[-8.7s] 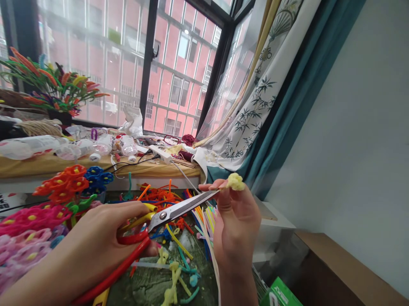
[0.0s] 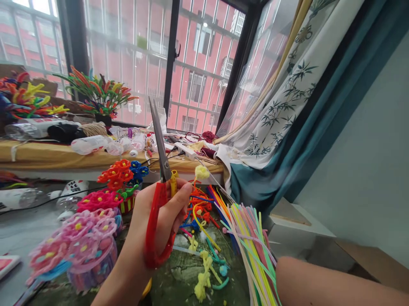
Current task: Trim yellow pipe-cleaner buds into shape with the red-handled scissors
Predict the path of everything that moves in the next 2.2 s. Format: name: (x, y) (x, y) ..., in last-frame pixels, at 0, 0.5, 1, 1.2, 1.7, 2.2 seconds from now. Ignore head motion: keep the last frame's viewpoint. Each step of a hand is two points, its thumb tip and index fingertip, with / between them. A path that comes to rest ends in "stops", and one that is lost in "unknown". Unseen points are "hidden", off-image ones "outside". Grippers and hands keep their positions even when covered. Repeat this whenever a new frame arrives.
scissors with red and yellow handles: (166, 172) (168, 173) (177, 176) (183, 179) (188, 188) (189, 190)
yellow pipe-cleaner bud: (201, 173) (202, 174) (207, 178) (211, 179) (211, 186) (208, 188)
left hand: (196, 182)/(188, 195) (196, 183)/(189, 196) (204, 186)/(187, 212) (210, 189)/(193, 215) (210, 190)/(200, 212) (207, 191)/(200, 211)

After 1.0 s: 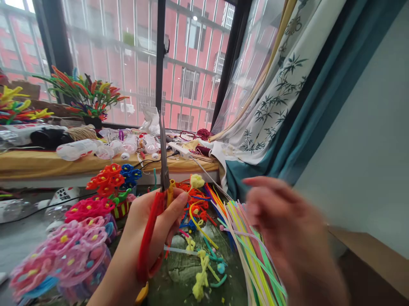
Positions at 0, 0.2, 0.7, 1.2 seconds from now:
scissors with red and yellow handles: (165, 181) (171, 183) (179, 191) (181, 193)
yellow pipe-cleaner bud: (196, 181) (201, 182) (203, 188) (200, 189)
left hand: (193, 191)/(177, 217) (199, 193)/(184, 220) (201, 192)/(192, 215) (199, 193)/(193, 214)
right hand: (233, 195)/(225, 193) (199, 198)/(199, 197) (192, 199)/(193, 197) (190, 197)/(195, 200)

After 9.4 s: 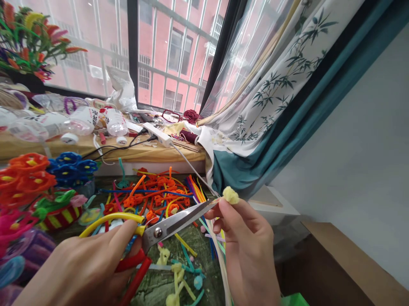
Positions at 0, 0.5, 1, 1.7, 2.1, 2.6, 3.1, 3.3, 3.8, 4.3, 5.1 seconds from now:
scissors with red and yellow handles: hidden hidden (154, 233) (160, 230) (165, 233) stops
yellow pipe-cleaner bud: (230, 196) (229, 195) (228, 194) (232, 192) (237, 192) stops
right hand: (217, 197)/(216, 203) (217, 198)/(216, 201) (215, 197)/(217, 200) (220, 194)/(222, 200) (225, 192)/(226, 200) (227, 193)/(227, 201) stops

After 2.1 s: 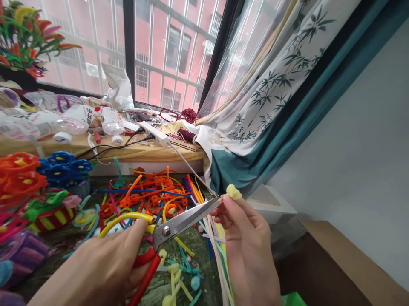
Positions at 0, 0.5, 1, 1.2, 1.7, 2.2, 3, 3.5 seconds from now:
left hand: (139, 245)/(149, 232) (132, 246)/(148, 227) (129, 248)/(147, 229) (127, 246)/(145, 230) (128, 244)/(147, 229) (135, 240)/(145, 231) (135, 243)/(139, 237) (127, 246)/(141, 238)

